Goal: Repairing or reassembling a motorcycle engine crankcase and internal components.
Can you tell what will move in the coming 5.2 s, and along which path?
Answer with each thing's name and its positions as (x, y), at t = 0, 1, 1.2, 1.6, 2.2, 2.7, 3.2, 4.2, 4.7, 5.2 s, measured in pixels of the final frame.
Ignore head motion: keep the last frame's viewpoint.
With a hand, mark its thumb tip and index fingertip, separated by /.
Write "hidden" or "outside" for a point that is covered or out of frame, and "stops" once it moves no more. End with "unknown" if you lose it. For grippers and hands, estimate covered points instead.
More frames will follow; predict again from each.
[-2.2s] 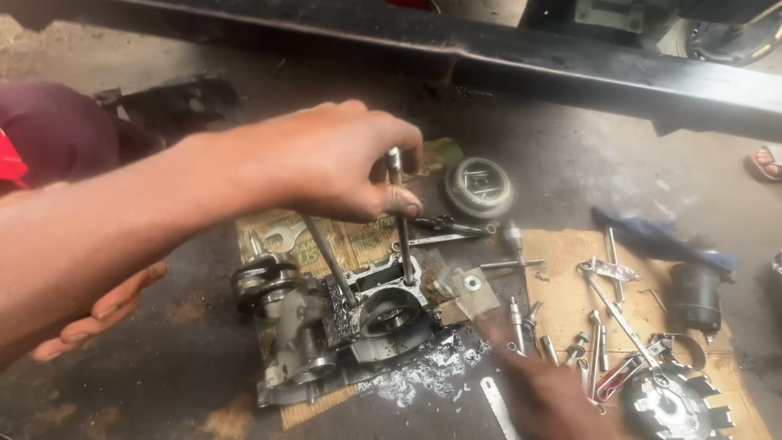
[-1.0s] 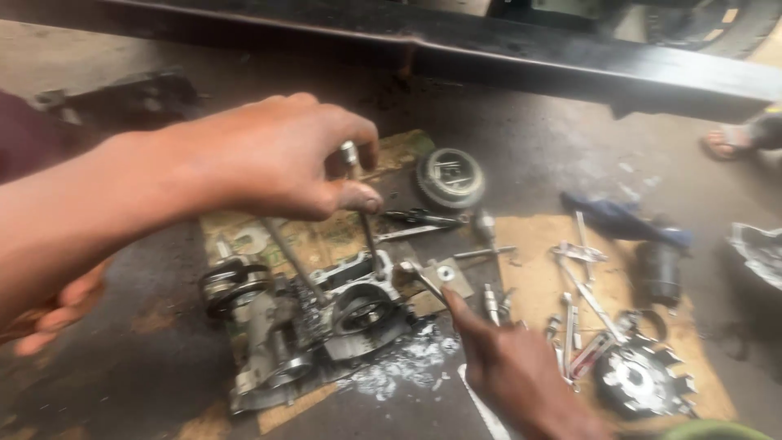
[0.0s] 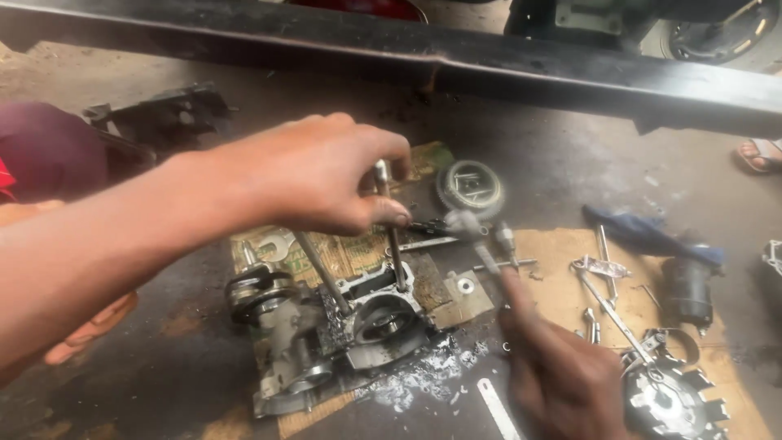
engine crankcase half with long studs: (346, 341) (350, 343) (345, 340) (351, 340) (343, 342) (343, 342) (335, 325) stops
steel wrench with rounded head: (491, 263) (461, 320) (549, 262) outside hidden hidden hidden hidden hidden hidden
flat steel scraper blade: (500, 413) (500, 413) (500, 413) (500, 413) (498, 415) (511, 335) (423, 227) (431, 242) (448, 225) (457, 207)
left hand: (401, 222)/(392, 182) (408, 225)/(394, 176) (401, 222)/(394, 177) (396, 215)/(385, 173) (395, 221)/(384, 182) (411, 228)/(384, 169) (399, 218)/(380, 192) (423, 242)/(409, 198) (419, 238)/(424, 210) (415, 242)/(420, 209)
right hand: (499, 339)/(484, 299) (509, 348)/(496, 312) (526, 338)/(511, 310) (540, 380)/(542, 361) (508, 431)/(512, 420) (510, 343)/(525, 314) (419, 239)/(417, 230) (427, 258)/(429, 253) (444, 250)/(438, 238) (450, 246)/(451, 237)

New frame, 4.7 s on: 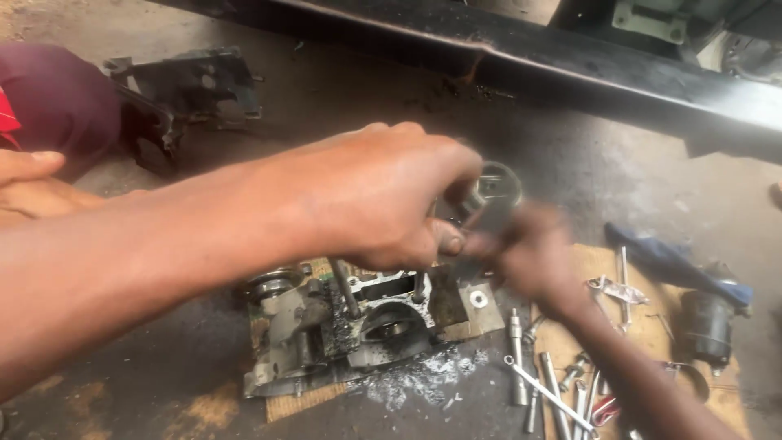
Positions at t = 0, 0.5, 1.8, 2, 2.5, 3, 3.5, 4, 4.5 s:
flat steel scraper blade: (486, 236) (495, 215) (484, 279) (497, 283) (522, 309) (516, 305) (532, 305) (540, 292) (485, 316)
left hand: (451, 247)/(459, 215) (445, 249)/(453, 212) (440, 250)/(448, 221) (442, 241)/(444, 209) (444, 248)/(450, 210) (441, 254)/(447, 213) (452, 257)/(455, 218) (446, 248)/(441, 209) (441, 239)/(437, 202)
right hand: (466, 253)/(461, 240) (472, 249)/(474, 240) (459, 278)/(469, 256) (503, 274)/(492, 262) (486, 310)/(495, 296) (475, 304)/(484, 293) (475, 305)/(479, 289) (489, 291)/(489, 279) (484, 313)/(482, 291)

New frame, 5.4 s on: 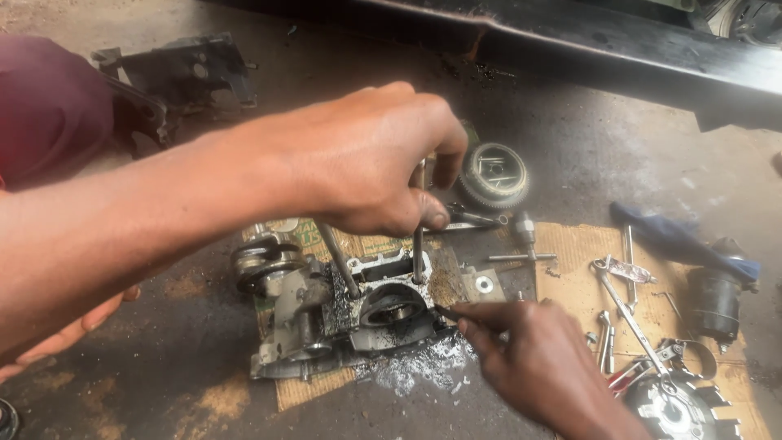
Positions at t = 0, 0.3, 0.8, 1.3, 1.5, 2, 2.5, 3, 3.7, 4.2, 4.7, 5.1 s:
engine crankcase half with long studs: (353, 315) (360, 311) (357, 308) (349, 311) (357, 311) (360, 317) (352, 322) (359, 324) (353, 327) (355, 324) (350, 333) (350, 327)
flat steel scraper blade: (477, 324) (484, 319) (475, 324) (448, 297) (459, 307) (457, 311) (456, 300) (452, 299) (452, 297) (466, 314) (464, 289) (470, 277)
left hand: (443, 228)/(434, 202) (451, 224)/(443, 187) (464, 233)/(447, 188) (446, 215)/(434, 193) (437, 205)/(425, 169) (447, 216)/(425, 202) (450, 220)/(434, 192) (441, 216)/(420, 195) (436, 212)/(427, 188) (442, 221)/(422, 195) (435, 205)/(420, 191) (438, 212)/(421, 194)
right hand: (465, 325)/(462, 311) (480, 328)/(480, 324) (463, 331)/(458, 319) (447, 311)/(441, 285) (459, 323)/(461, 315) (458, 316)/(457, 299) (472, 331)/(462, 308) (474, 341)/(462, 294) (478, 349)/(457, 289) (468, 312)/(466, 349) (474, 325)/(475, 327) (473, 301)/(469, 321)

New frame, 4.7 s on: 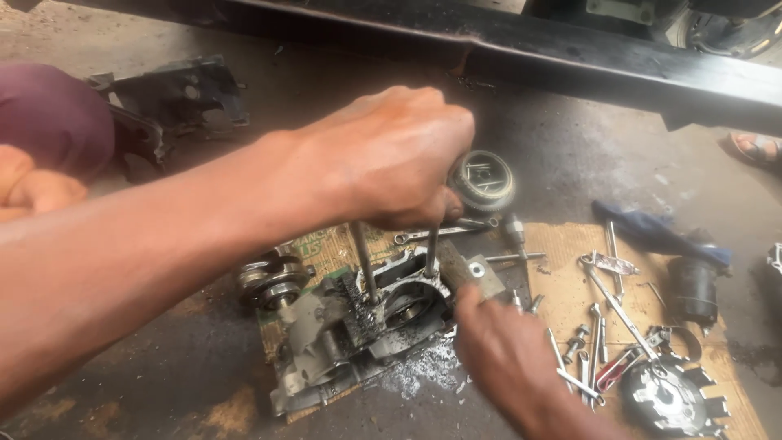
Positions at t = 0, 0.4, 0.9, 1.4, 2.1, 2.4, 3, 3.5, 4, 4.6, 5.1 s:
engine crankcase half with long studs: (368, 328) (368, 321) (365, 313) (364, 320) (360, 316) (361, 314) (359, 312) (366, 319) (405, 318) stops
flat steel scraper blade: (463, 284) (468, 271) (506, 284) (468, 297) (493, 233) (476, 268) (479, 264) (521, 257) (493, 351) (493, 334) (489, 333)
left hand: (441, 199)/(425, 187) (445, 205)/(427, 189) (437, 190)/(431, 170) (436, 210)/(416, 212) (435, 212)/(417, 203) (431, 209)/(411, 198) (420, 202)/(408, 202) (465, 213)/(465, 188) (653, 139)/(638, 120) (675, 141)/(663, 168) (659, 157)/(651, 180)
right hand: (476, 317)/(476, 319) (474, 294)/(471, 314) (509, 307)/(508, 318) (483, 308)/(490, 325) (504, 250)/(485, 238) (477, 269)/(468, 278) (476, 263)/(483, 274) (518, 252)/(528, 246) (476, 358)/(473, 338) (491, 338)/(483, 329) (482, 340)/(479, 329)

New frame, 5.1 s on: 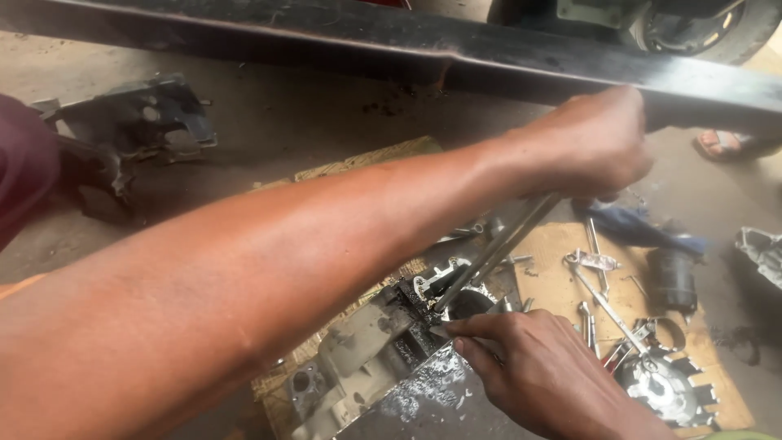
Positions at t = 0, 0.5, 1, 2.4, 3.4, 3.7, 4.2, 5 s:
engine crankcase half with long studs: (389, 342) (396, 341) (402, 340) (402, 341) (397, 349) (389, 349) (412, 348) (400, 357)
flat steel scraper blade: (474, 342) (478, 344) (485, 344) (489, 351) (459, 333) (445, 322) (474, 332) (458, 342)
left hand: (622, 156)/(617, 179) (631, 151)/(620, 145) (629, 144)/(623, 163) (615, 131)/(613, 150) (620, 133)/(618, 143) (610, 140)/(611, 155) (616, 138)/(623, 161) (610, 146)/(613, 164)
right hand: (468, 351)/(463, 339) (472, 351)/(470, 344) (480, 354)/(478, 350) (478, 351)/(461, 338) (441, 330)/(431, 308) (437, 327)/(428, 309) (467, 348)/(464, 339) (457, 344)/(441, 331)

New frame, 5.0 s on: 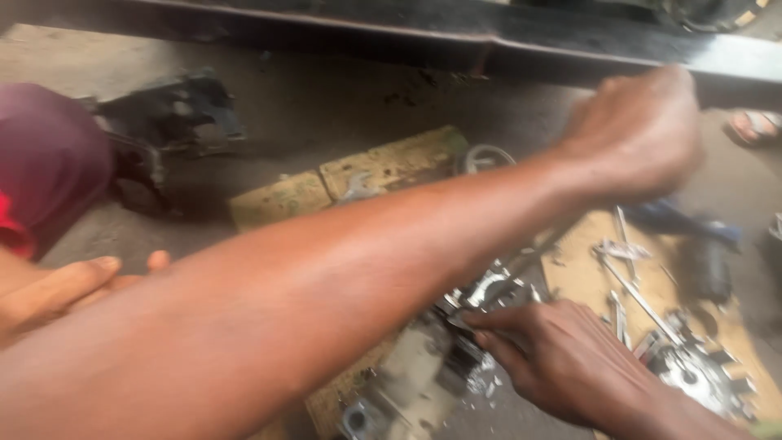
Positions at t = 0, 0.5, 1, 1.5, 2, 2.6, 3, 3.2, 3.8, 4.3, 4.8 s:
engine crankcase half with long studs: (433, 347) (433, 348) (431, 348) (441, 354) (443, 350) (437, 353) (445, 364) (441, 360) (437, 363) (440, 356) (434, 359)
flat steel scraper blade: (489, 332) (474, 323) (471, 318) (496, 337) (509, 369) (480, 332) (488, 324) (479, 339) (482, 331) (480, 329) (481, 335)
left hand: (654, 133)/(657, 152) (662, 133)/(655, 154) (646, 123)/(653, 151) (654, 122)/(650, 156) (642, 124)/(647, 154) (657, 119)/(663, 145) (646, 119)/(664, 160) (643, 121)/(655, 154) (659, 104)/(659, 136) (639, 110)/(647, 146) (625, 105)/(633, 137)
right hand: (488, 335)/(471, 321) (469, 329)/(453, 307) (475, 330)/(458, 313) (480, 348)/(468, 329) (497, 382)/(484, 362) (471, 337)/(469, 329) (454, 330)/(453, 326) (453, 342)/(461, 331) (455, 341)/(456, 340) (472, 339)/(464, 332) (467, 345)/(471, 340)

